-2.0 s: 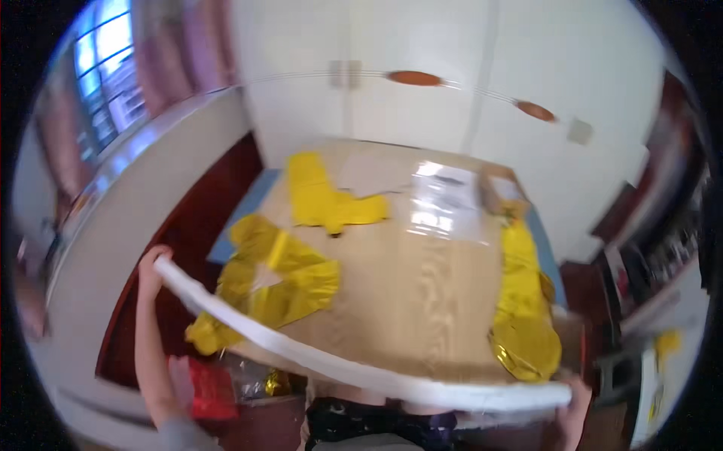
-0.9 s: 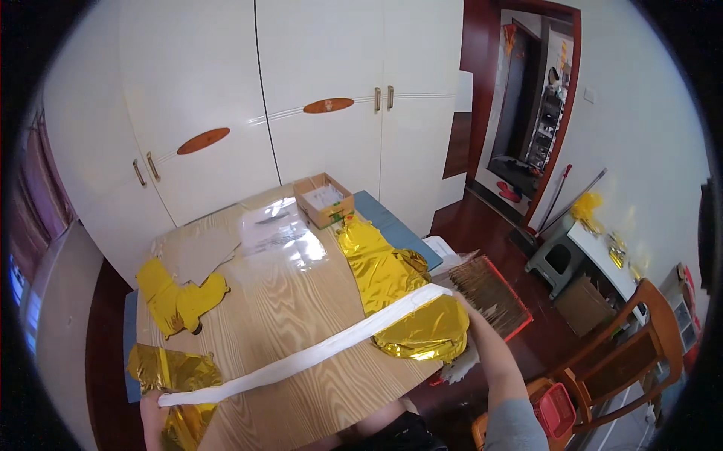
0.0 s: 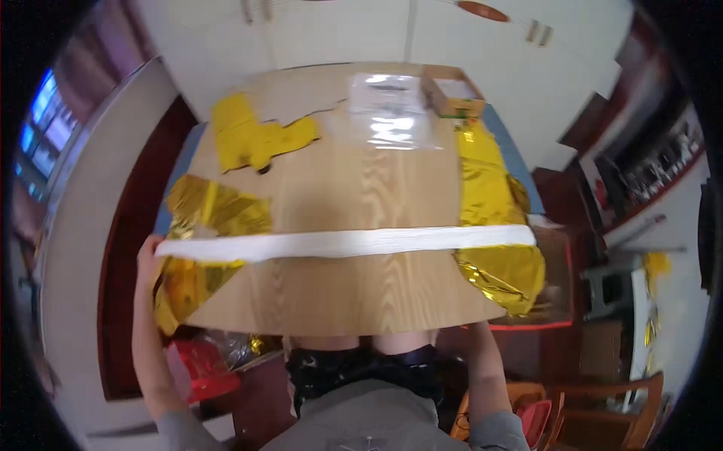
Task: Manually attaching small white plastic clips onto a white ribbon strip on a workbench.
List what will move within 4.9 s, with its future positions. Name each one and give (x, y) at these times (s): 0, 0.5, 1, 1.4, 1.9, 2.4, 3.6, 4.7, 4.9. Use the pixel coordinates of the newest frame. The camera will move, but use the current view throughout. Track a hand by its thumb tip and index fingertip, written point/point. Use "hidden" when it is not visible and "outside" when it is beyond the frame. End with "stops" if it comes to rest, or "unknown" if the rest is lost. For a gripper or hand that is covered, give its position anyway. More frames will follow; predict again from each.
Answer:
long bundle of white ribbon strands: (348, 242) (317, 234) (348, 249) (333, 253) stops
small white ribbon coil: hidden hidden hidden hidden hidden hidden (327, 179) (309, 140) (304, 117)
left hand: (165, 248)/(163, 243) (166, 224)/(165, 217) (201, 255)/(201, 240) (290, 228)/(290, 217) (314, 213)/(313, 211) (314, 222)/(312, 221) (317, 182)/(317, 177) (291, 136)/(302, 129) (300, 129)/(307, 127)
right hand: (446, 318)/(447, 312) (455, 325)/(456, 317) (439, 344)/(437, 336) (357, 299)/(347, 291) (329, 260)/(330, 254) (331, 249)/(329, 244) (325, 195)/(318, 179) (324, 152)/(320, 154) (321, 151)/(319, 154)

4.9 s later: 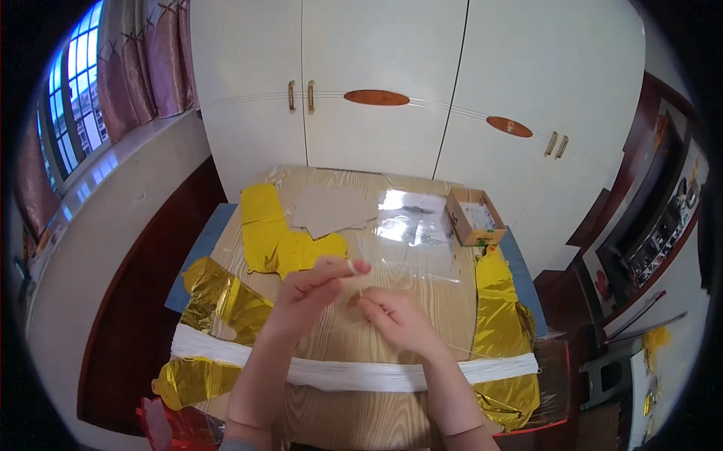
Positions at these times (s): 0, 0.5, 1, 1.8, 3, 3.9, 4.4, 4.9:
small white ribbon coil: (352, 268) (347, 309) (365, 274) (374, 309) (361, 317) (364, 310) (373, 278) (372, 297)
left hand: (349, 285)/(357, 285) (339, 297)/(346, 303) (354, 294)/(364, 284) (358, 310)/(376, 306) (348, 305)/(356, 314) (350, 313)/(366, 308) (362, 293)/(376, 278) (367, 308)/(376, 302)
right hand: (364, 304)/(360, 303) (377, 306)/(372, 308) (366, 318)/(362, 317) (390, 289)/(387, 287) (383, 303)/(377, 304) (380, 297)/(378, 290) (380, 293)/(384, 291) (380, 291)/(378, 288)

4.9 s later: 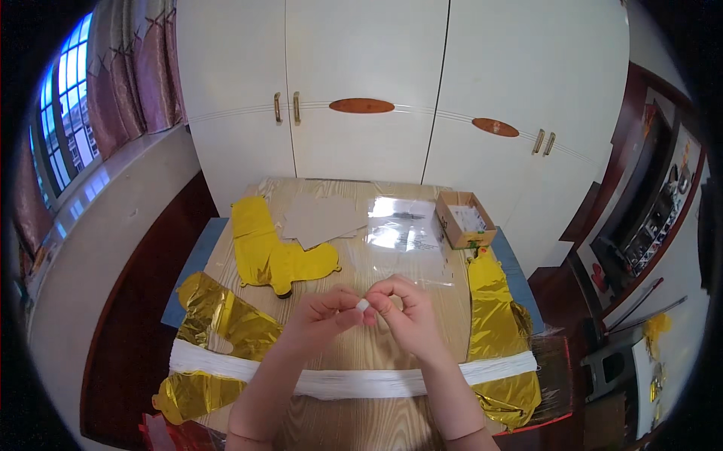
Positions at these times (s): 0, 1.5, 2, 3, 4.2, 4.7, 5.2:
small white ribbon coil: (363, 304) (355, 297) (356, 292) (339, 282) hidden hidden hidden
left hand: (358, 316)/(367, 309) (354, 303)/(341, 286) (356, 297)/(351, 286) (310, 271)/(306, 257) (347, 303)/(345, 292) stops
right hand: (371, 298)/(369, 296) (367, 299)/(367, 292) (365, 297)/(366, 288) (346, 276)/(348, 277) (353, 368)/(353, 367) (356, 372)/(352, 369) (364, 374)/(360, 368)

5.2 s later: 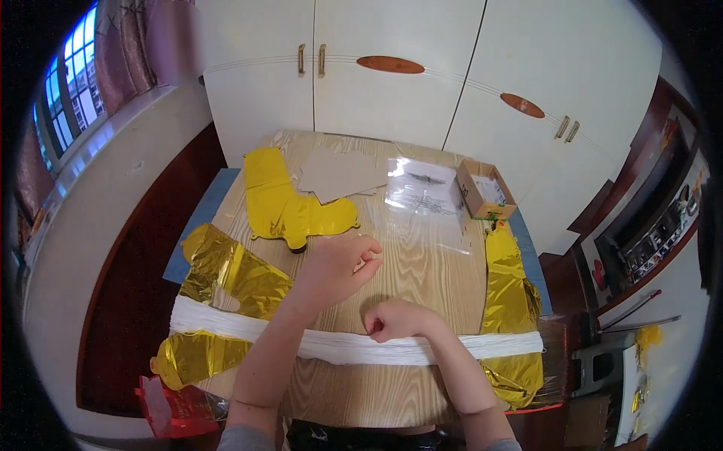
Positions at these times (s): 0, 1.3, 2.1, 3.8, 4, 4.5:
left hand: (376, 262)/(373, 250) (366, 332)/(361, 336) (361, 327)/(359, 323) (365, 331)/(363, 326) (360, 330)/(360, 324) (372, 324)/(372, 322)
right hand: (378, 338)/(374, 332) (383, 333)/(380, 327) (383, 336)/(381, 332) (387, 326)/(386, 324) stops

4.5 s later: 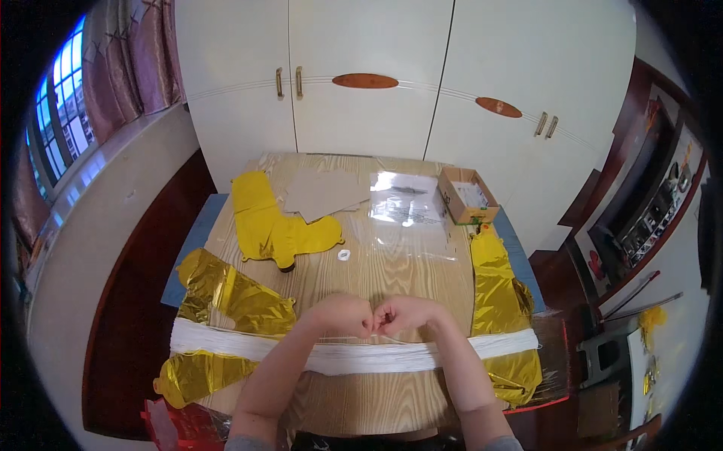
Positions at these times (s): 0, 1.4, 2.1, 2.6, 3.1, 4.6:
small white ribbon coil: (375, 334) (389, 282) (353, 250) (378, 284) (369, 299) (351, 352)
left hand: (361, 335)/(361, 333) (377, 286)/(382, 292) (328, 234)/(338, 226) (363, 274)/(363, 271) (357, 298)/(371, 299) (346, 352)/(358, 351)
right hand: (382, 335)/(380, 333) (403, 275)/(400, 287) (381, 287)/(376, 302) (386, 299)/(381, 298) (400, 293)/(392, 291) (371, 353)/(367, 351)

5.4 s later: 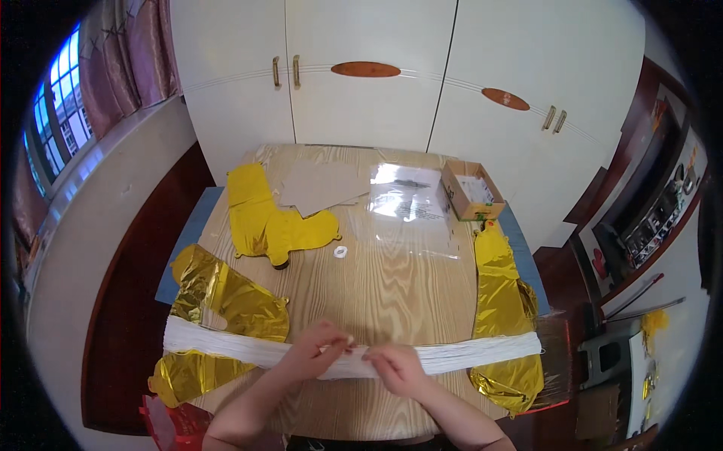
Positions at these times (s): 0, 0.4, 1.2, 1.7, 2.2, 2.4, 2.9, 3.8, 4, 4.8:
small white ribbon coil: (352, 344) (357, 361) (358, 355) (364, 355) (359, 339) (361, 346) (364, 353) (361, 361) (361, 363) (362, 367)
left hand: (340, 348)/(354, 346) (343, 361)/(354, 361) (348, 358)/(361, 356) (351, 361)/(365, 360) (353, 352)/(366, 338) (357, 361)/(365, 351) (360, 361)/(366, 359) (364, 376)/(364, 375) (358, 374)/(362, 371) (356, 374)/(358, 368)
right hand: (371, 357)/(365, 351) (368, 351)/(364, 347) (370, 352)/(366, 348) (374, 347)/(373, 342) (365, 352)/(369, 348) (366, 350)/(372, 347) (367, 355)/(363, 346) (363, 370)/(366, 362) stops

